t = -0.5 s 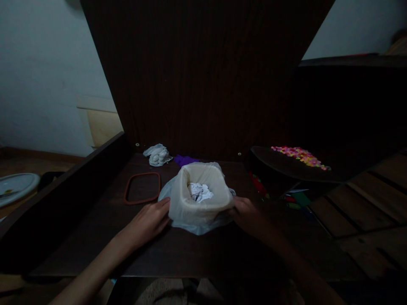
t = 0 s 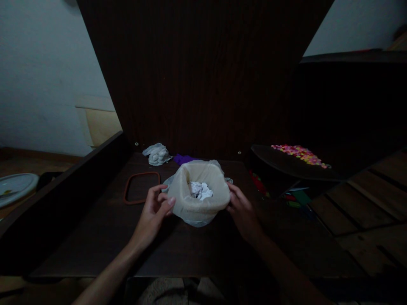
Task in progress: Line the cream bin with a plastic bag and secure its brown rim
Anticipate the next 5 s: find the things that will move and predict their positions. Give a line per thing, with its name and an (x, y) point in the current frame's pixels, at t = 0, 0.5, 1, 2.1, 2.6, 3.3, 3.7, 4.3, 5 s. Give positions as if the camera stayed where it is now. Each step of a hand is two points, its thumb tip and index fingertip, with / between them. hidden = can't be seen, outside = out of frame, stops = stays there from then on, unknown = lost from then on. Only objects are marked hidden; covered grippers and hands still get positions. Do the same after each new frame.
translucent white plastic bin liner: (198, 202) (199, 199) (201, 196) (201, 197) (201, 197) (196, 197) (199, 200) (200, 199) (200, 192)
left hand: (171, 196)/(168, 188) (180, 207)/(178, 208) (187, 214)/(179, 192) (183, 213)/(183, 212) (197, 206)/(188, 179) (189, 210)/(179, 191) (171, 187)/(166, 179) (177, 175)/(183, 171) (178, 166)/(185, 158)
right hand: (228, 192)/(221, 184) (222, 199)/(229, 200) (223, 164)/(213, 155) (220, 164)/(222, 169) unknown

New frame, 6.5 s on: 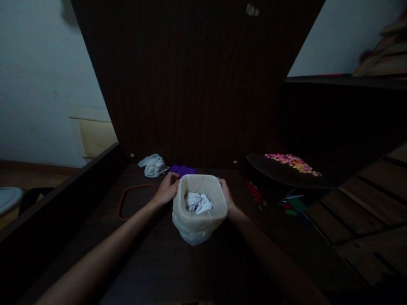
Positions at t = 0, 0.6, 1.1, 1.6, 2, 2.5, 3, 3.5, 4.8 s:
brown square bin rim: (137, 202) (128, 202) (189, 191) (202, 197) (204, 197) (203, 197) (203, 197) (203, 197) (207, 194)
left hand: (181, 179)/(179, 178) (129, 219)/(133, 218) (187, 213)/(206, 204) (212, 223)/(223, 217) (195, 209)/(196, 180) (195, 210)/(191, 176) (196, 212)/(190, 176) (193, 227)/(178, 177) (182, 203)/(178, 186)
right hand: (219, 177)/(211, 182) (236, 180)/(230, 185) (239, 168)/(227, 163) (212, 183)/(204, 176) (213, 183)/(202, 175) (211, 218)/(201, 174) (212, 226)/(200, 173) (227, 233)/(217, 170) (239, 198)/(237, 190)

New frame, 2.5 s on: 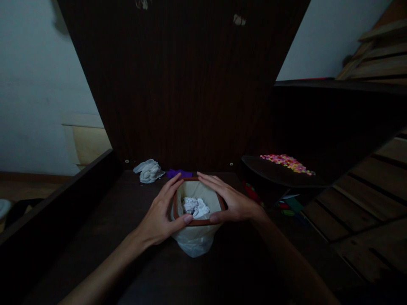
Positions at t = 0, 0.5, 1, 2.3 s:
translucent white plastic bin liner: (195, 227) (195, 227) (195, 227) (202, 217)
left hand: (192, 216)/(186, 181) (192, 218)/(186, 181) (190, 234)/(174, 182) (178, 209)/(174, 191)
right hand: (208, 223)/(196, 178) (210, 231)/(196, 177) (224, 238)/(212, 174) (236, 200)/(233, 193)

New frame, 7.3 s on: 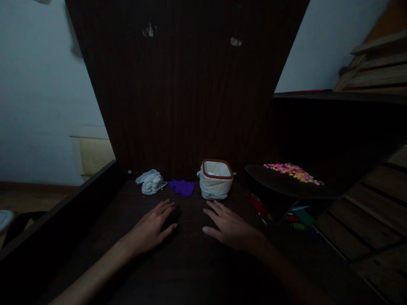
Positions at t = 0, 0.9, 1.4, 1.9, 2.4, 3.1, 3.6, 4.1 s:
left hand: (176, 226)/(178, 210) (176, 239)/(183, 215) stops
right hand: (202, 230)/(202, 211) (194, 238)/(190, 217) (194, 236)/(191, 216) unknown

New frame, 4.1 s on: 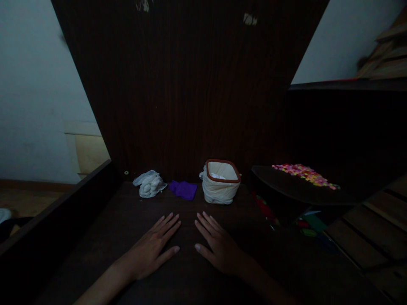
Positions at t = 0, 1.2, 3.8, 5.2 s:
cream square bin: (221, 181) (219, 182) (172, 238) (177, 241)
translucent white plastic bin liner: (220, 187) (217, 187) (173, 247) (179, 244)
brown square bin rim: (223, 171) (222, 171) (172, 217) (235, 233)
left hand: (177, 250)/(184, 223) (177, 250)/(184, 223) (176, 264)/(172, 222) (176, 270)/(168, 206)
right hand: (196, 248)/(193, 223) (222, 182)/(217, 180) (172, 234)/(163, 242) (239, 253)/(231, 253)

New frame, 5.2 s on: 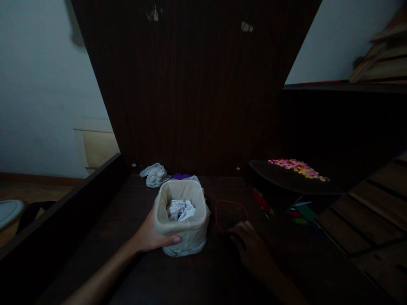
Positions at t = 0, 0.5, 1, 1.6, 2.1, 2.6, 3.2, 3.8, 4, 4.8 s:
translucent white plastic bin liner: (182, 225) (181, 224) (181, 224) (182, 222) (189, 220) (192, 219) (196, 219) (193, 217) (192, 216) (192, 213)
left hand: (181, 239)/(174, 192) (162, 254)/(156, 192) (157, 240)/(159, 215) (160, 237)/(164, 220) (159, 228)/(165, 222) (160, 229)/(163, 222) (161, 231)/(167, 225) (160, 224)/(164, 234) (158, 227)/(162, 214) (149, 219)/(137, 193)
right hand: (234, 233)/(227, 233) (235, 237)/(228, 235) (216, 249)/(209, 240) (207, 249)/(205, 234) (208, 249)/(206, 221) (212, 248)/(210, 225) (222, 236)/(216, 231) (224, 228)/(220, 218) (222, 228)/(219, 213) (222, 228)/(222, 206)

